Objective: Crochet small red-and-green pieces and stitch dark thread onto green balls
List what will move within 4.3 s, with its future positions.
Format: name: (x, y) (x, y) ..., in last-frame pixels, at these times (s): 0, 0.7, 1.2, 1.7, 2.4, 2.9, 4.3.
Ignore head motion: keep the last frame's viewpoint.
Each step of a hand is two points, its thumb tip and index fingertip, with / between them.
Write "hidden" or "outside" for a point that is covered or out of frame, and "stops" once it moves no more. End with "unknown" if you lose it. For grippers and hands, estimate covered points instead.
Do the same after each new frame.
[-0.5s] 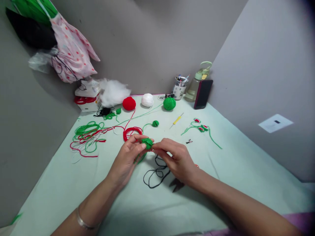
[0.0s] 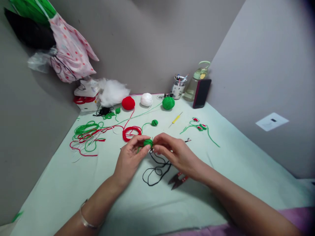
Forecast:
small green crocheted ball: (148, 143) (149, 146) (148, 145) (148, 146) (155, 157) (147, 145) (150, 146)
black thread with needle: (157, 170) (181, 133) (153, 159) (154, 163) (209, 127) (159, 177) (155, 178)
left hand: (151, 146)/(151, 140) (151, 143)/(155, 145) (149, 141)/(151, 141) (150, 143)/(150, 144) (155, 151)/(158, 154) (147, 139)/(152, 139) (150, 145)/(150, 142)
right hand: (155, 147)/(154, 147) (226, 94)/(239, 102) (156, 146)/(154, 156) (155, 144)/(153, 153) (264, 88)/(260, 111) (174, 144)/(170, 148) (166, 144)/(162, 149)

